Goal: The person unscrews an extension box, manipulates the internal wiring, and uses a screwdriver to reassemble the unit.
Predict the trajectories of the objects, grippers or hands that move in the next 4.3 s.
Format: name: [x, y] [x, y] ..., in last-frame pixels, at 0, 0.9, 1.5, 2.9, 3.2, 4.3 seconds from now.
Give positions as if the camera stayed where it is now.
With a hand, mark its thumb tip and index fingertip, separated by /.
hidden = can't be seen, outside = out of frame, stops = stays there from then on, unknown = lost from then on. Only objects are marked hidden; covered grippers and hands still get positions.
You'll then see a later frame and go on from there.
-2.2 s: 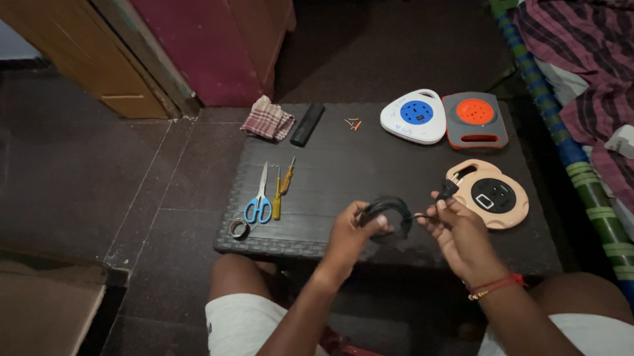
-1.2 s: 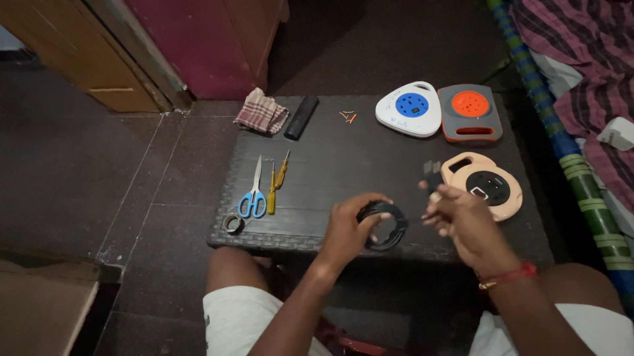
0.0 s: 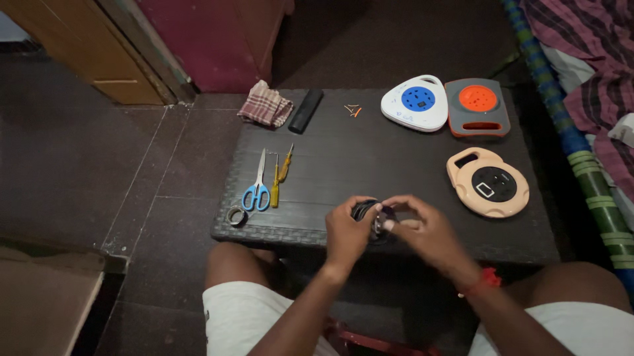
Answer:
coiled black power cord: [374, 221] [380, 223] [379, 221] [387, 223] [389, 229] [382, 217]
left hand: [378, 205]/[374, 202] [379, 206]/[376, 203] [382, 206]/[381, 204] [394, 225]/[383, 205] [402, 237]/[397, 213] [389, 222]/[386, 201]
right hand: [387, 226]/[385, 207] [408, 208]/[402, 198] [404, 226]/[403, 194] [443, 191]/[431, 196] [421, 196]/[413, 195] [410, 208]/[406, 194]

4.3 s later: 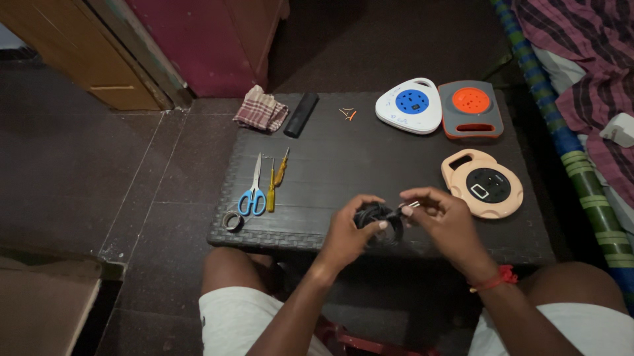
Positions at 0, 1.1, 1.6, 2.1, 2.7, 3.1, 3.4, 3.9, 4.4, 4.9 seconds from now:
coiled black power cord: [379, 221] [377, 224] [382, 223] [389, 230] [396, 212] [389, 209] [392, 206] [416, 205] [543, 200] outside
left hand: [386, 225]/[383, 204] [366, 229]/[378, 205] [387, 220]/[382, 206] [389, 220]/[390, 209] [377, 209]/[376, 200] [372, 207]/[379, 202] [369, 206]/[371, 197] [399, 215]/[398, 197] [536, 207]/[532, 189] outside
right hand: [407, 211]/[403, 197] [395, 224]/[394, 201] [400, 221]/[395, 204] [405, 213]/[400, 204] [409, 212]/[404, 206] [402, 211]/[397, 207] [405, 208]/[401, 205] [432, 206]/[424, 202] [570, 210]/[557, 201] outside

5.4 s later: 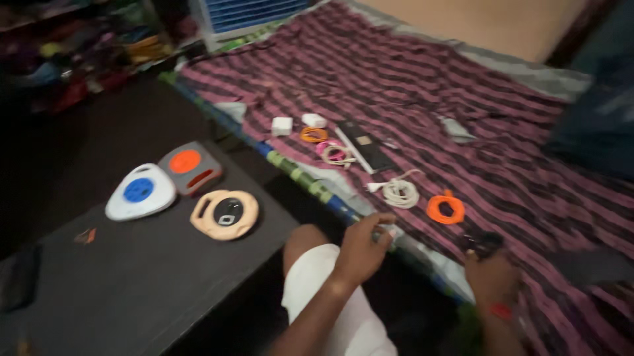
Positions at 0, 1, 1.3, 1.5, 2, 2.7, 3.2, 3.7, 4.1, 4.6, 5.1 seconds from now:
peach extension box cover: [225, 215] [225, 215] [225, 215] [225, 215] [225, 215] [205, 225] [113, 286] [146, 259] [168, 262] outside outside
round black socket plate: [229, 213] [229, 213] [229, 213] [229, 213] [229, 213] [229, 216] [180, 262] [161, 309] [169, 306] [138, 314] [109, 319]
black extension box base: hidden hidden hidden hidden hidden hidden hidden [150, 311] [157, 308] [165, 308] [166, 303]
left hand: [394, 233]/[392, 217] [268, 230]/[269, 222] [211, 264]/[213, 255] [174, 302]/[172, 292] [149, 337]/[138, 329] [160, 327]/[147, 322] [163, 317]/[155, 311] [180, 326]/[146, 303] [195, 321]/[158, 296] [154, 306]/[150, 299] [114, 323]/[146, 313]

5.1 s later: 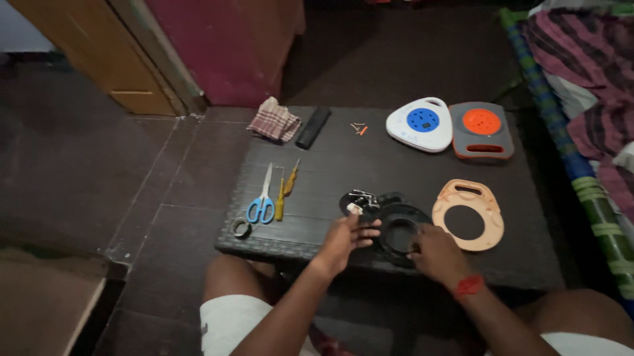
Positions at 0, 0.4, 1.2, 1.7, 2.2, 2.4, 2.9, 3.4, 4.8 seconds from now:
round black socket plate: [360, 205] [367, 213] [360, 228] [363, 230] [365, 232] [361, 234] [364, 230] [379, 240] [411, 229]
black extension box base: [404, 231] [435, 222] [441, 222] stops
dark plastic spool ring: [400, 234] [440, 219] [395, 232] [393, 239] [395, 236] [395, 235] [383, 236] [385, 240] [411, 229]
left hand: [355, 208]/[373, 218] [361, 221]/[374, 234] [374, 235]/[376, 237] [372, 237]/[369, 242] [368, 231]/[371, 229] [360, 236]/[350, 219] [364, 238]/[351, 214] [365, 227]/[374, 222] [392, 229]/[398, 216]
right hand: [410, 258]/[415, 248] [443, 237]/[447, 233] [416, 224]/[403, 237] [405, 245]/[398, 208] [391, 253]/[398, 214] [392, 253]/[398, 213] [383, 252]/[386, 214] [386, 260]/[381, 213] [431, 224]/[418, 216]

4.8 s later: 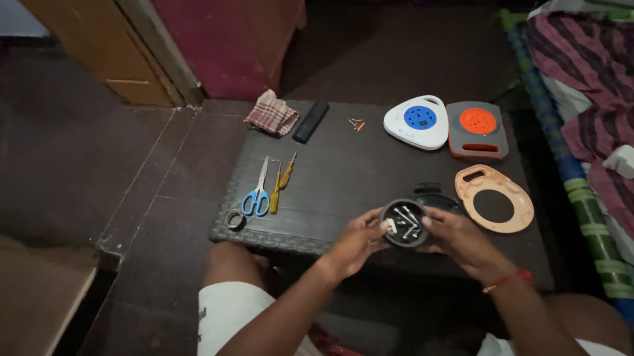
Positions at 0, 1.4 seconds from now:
round black socket plate: [404, 223] [414, 233]
black extension box base: [438, 206] [403, 246]
dark plastic spool ring: [404, 223] [414, 237]
left hand: [386, 223]/[391, 212] [380, 265]/[379, 256]
right hand: [424, 219]/[411, 211] [424, 251]/[422, 228]

